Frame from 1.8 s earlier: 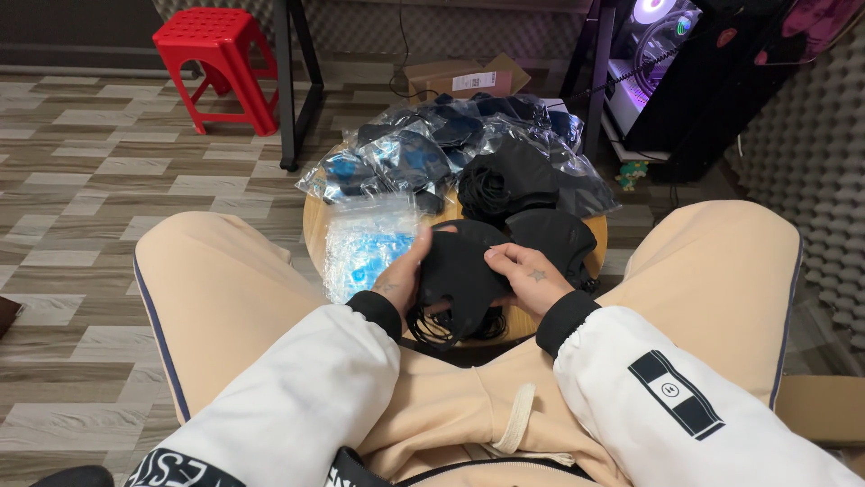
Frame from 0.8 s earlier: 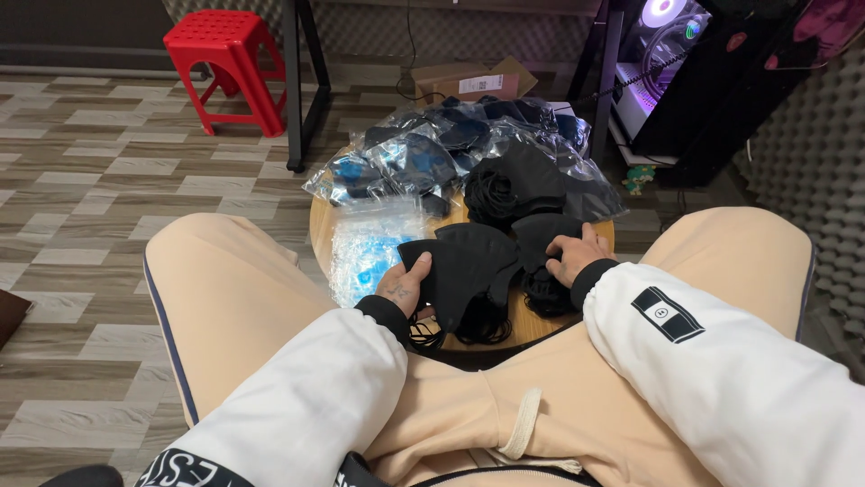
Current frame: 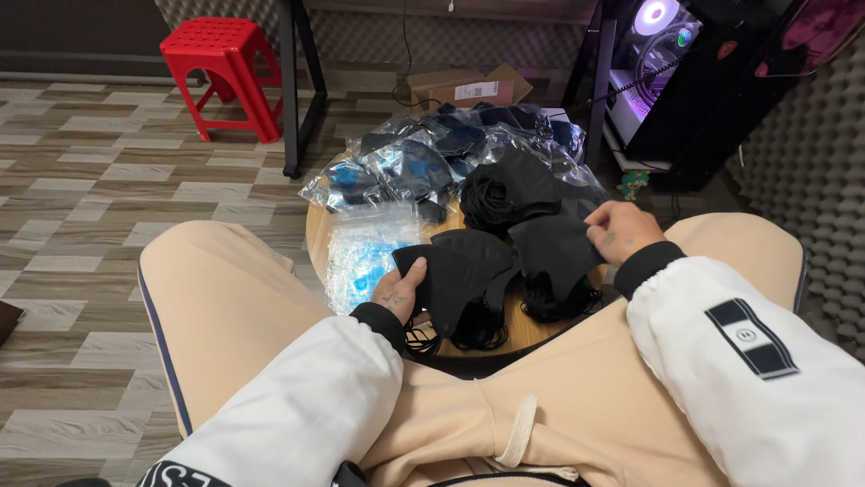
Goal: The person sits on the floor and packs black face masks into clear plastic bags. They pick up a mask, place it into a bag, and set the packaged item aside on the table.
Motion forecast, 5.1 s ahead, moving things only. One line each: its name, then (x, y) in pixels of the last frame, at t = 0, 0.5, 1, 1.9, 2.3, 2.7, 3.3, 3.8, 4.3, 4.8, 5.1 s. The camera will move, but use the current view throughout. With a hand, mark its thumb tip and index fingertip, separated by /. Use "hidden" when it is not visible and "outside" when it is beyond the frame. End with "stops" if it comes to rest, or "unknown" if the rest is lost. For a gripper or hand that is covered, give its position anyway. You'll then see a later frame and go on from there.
black face mask: (556, 243) (457, 293) (464, 280) hidden hidden hidden hidden hidden hidden hidden hidden
black face mask: hidden (554, 247) (554, 247) (554, 247) (554, 247) (554, 247) (541, 243) (556, 239) (455, 273) (459, 278) (462, 274)
left hand: (428, 255)/(425, 265) (441, 252)/(436, 261) (447, 243)/(459, 265) (419, 230)/(451, 228) (456, 247)/(450, 259) (428, 249)/(418, 263) (431, 251)/(419, 263) (433, 252)/(419, 262) (433, 250)/(426, 257) (446, 256)/(447, 262) (441, 227)/(440, 260)
right hand: (591, 231)/(588, 226) (492, 272)/(487, 265) (490, 271)/(498, 265) (482, 260)/(477, 268) (482, 258)/(479, 268) (549, 245)/(551, 244) (554, 268)/(560, 255) (593, 221)/(591, 214) (493, 267)/(494, 254) (497, 277)/(501, 269) (502, 274)/(506, 262)

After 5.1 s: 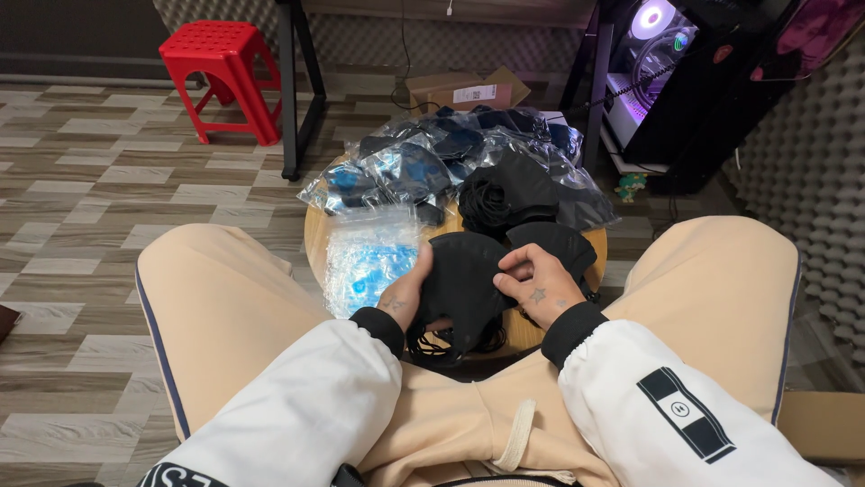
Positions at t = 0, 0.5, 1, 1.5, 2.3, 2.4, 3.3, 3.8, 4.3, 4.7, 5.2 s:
black face mask: (558, 246) (558, 246) (558, 246) (558, 246) (543, 251) (547, 246) (450, 276) (453, 277) hidden hidden hidden
left hand: (440, 233)/(439, 265) (416, 235)/(441, 229) (460, 259)/(461, 268) (439, 257)/(425, 266) (438, 261)/(431, 266) (436, 260)/(431, 266) (440, 256)/(439, 255) (438, 217)/(436, 251) (409, 231)/(432, 222) (418, 229)/(443, 227) (429, 255)/(423, 263)
right hand: (501, 279)/(505, 267) (493, 270)/(487, 276) (490, 266)/(486, 275) (549, 255)/(552, 252) (573, 243)/(575, 237) (577, 238)/(579, 226) (492, 268)/(497, 260) (491, 264)/(499, 262) (484, 260)/(479, 265) (481, 258)/(472, 271) (504, 254)/(508, 255)

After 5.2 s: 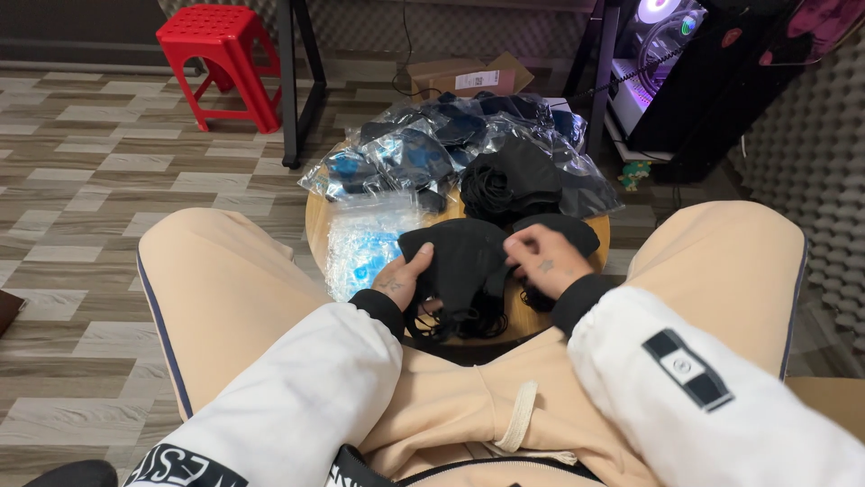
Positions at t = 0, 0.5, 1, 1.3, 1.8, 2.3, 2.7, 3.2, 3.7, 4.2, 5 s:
black face mask: (568, 234) (568, 234) (540, 238) (541, 237) (560, 229) (451, 249) (455, 258) (456, 264) hidden hidden hidden
left hand: (431, 244)/(425, 253) (434, 243)/(425, 252) (434, 246)/(426, 255) (434, 247)/(426, 256) (430, 239)/(422, 250) (442, 244)/(440, 246) (444, 232)/(440, 245) (455, 235)/(438, 245) (413, 221)/(430, 214) (417, 229)/(439, 230) (426, 240)/(420, 250)
right hand: (507, 243)/(511, 244) (555, 252)/(560, 241) (555, 253)/(559, 243) (571, 244)/(575, 228) (590, 208)/(588, 208) (480, 252)/(484, 241) (483, 254)/(494, 244) (476, 247)/(485, 241) (487, 241)/(481, 262) (487, 239)/(484, 261) (556, 254)/(557, 244)

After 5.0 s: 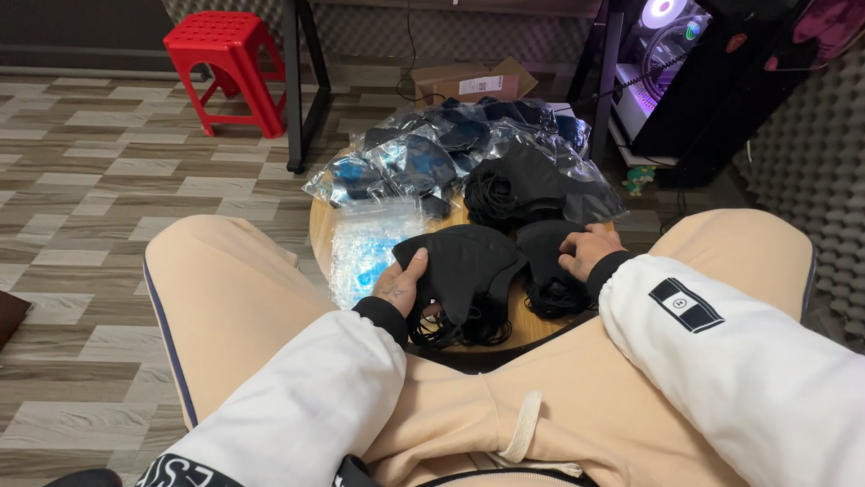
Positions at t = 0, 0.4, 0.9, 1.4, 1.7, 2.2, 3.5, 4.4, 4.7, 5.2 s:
stack of black face masks: (453, 268) (455, 269) (460, 270) (459, 269) (455, 266) (460, 274) (464, 279) (488, 264) stops
black face mask: (545, 246) (545, 245) (535, 245) (562, 226) (578, 237) (464, 272) hidden hidden hidden hidden
left hand: (430, 245)/(425, 255) (426, 251)/(419, 259) (438, 250)/(428, 261) (446, 247)/(431, 257) (432, 244)/(422, 252) (448, 250)/(446, 255) (430, 220)/(458, 220) (368, 256)/(347, 256) (362, 261)/(342, 256) (393, 260)/(380, 252)
right hand: (561, 259)/(562, 250) (562, 261)/(568, 252) (572, 255)/(587, 229) (595, 203)/(597, 201) (586, 205)/(586, 205) (497, 251)/(501, 241) (494, 255)/(486, 273) (502, 265)/(510, 257) stops

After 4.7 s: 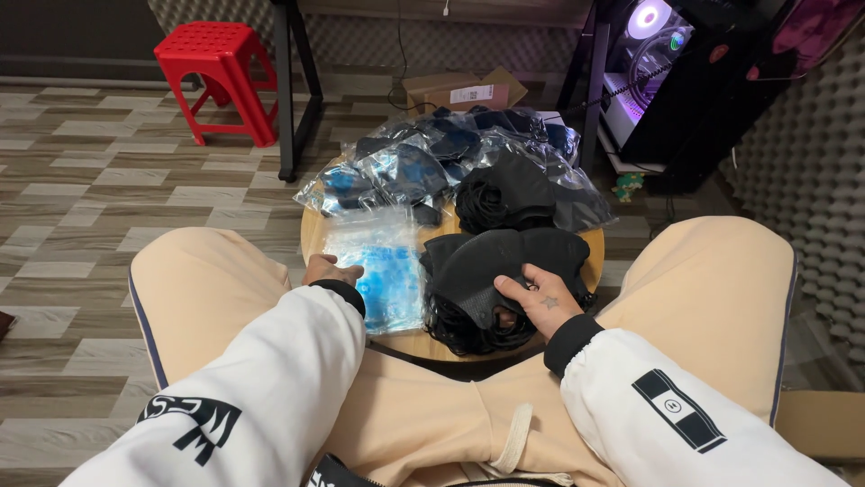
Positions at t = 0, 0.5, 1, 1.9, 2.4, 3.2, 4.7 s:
stack of black face masks: (481, 273) (481, 277) (509, 213) (506, 235) (495, 233) (473, 267) (429, 228)
clear plastic bag: (377, 271) (376, 272) (403, 275) (449, 293) (461, 284) (464, 280) (423, 228)
left hand: (355, 270)/(335, 265) (386, 269)/(374, 262) (414, 239)/(406, 240) (468, 283)/(449, 272) (478, 256)/(473, 243) (485, 205)/(461, 160) (401, 198)/(397, 207)
right hand: (499, 276)/(502, 269) (498, 278)/(501, 272) (521, 222)/(525, 215) (511, 240)/(509, 230) (509, 237)/(514, 214) (487, 266)/(487, 269) (501, 261)/(491, 261)

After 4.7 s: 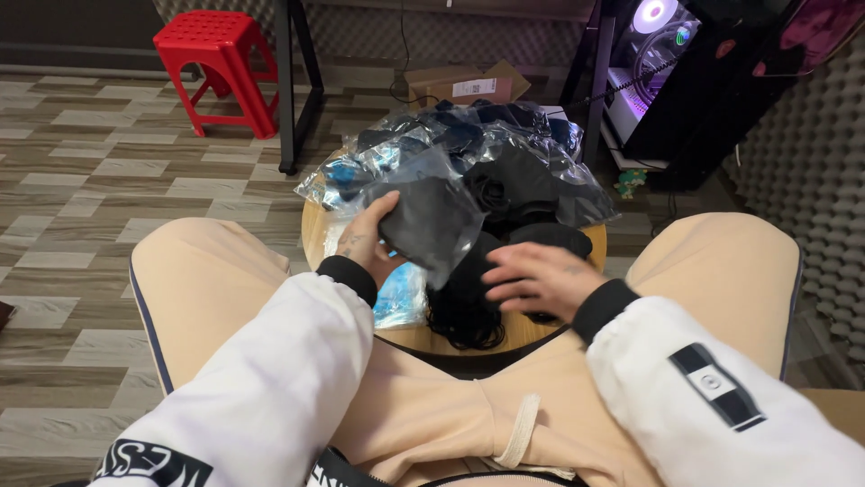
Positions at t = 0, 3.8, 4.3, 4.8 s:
stack of black face masks: (430, 222) hidden hidden outside
clear plastic bag: (424, 221) hidden hidden outside
left hand: (402, 191)/(398, 200) (426, 284)/(425, 283) stops

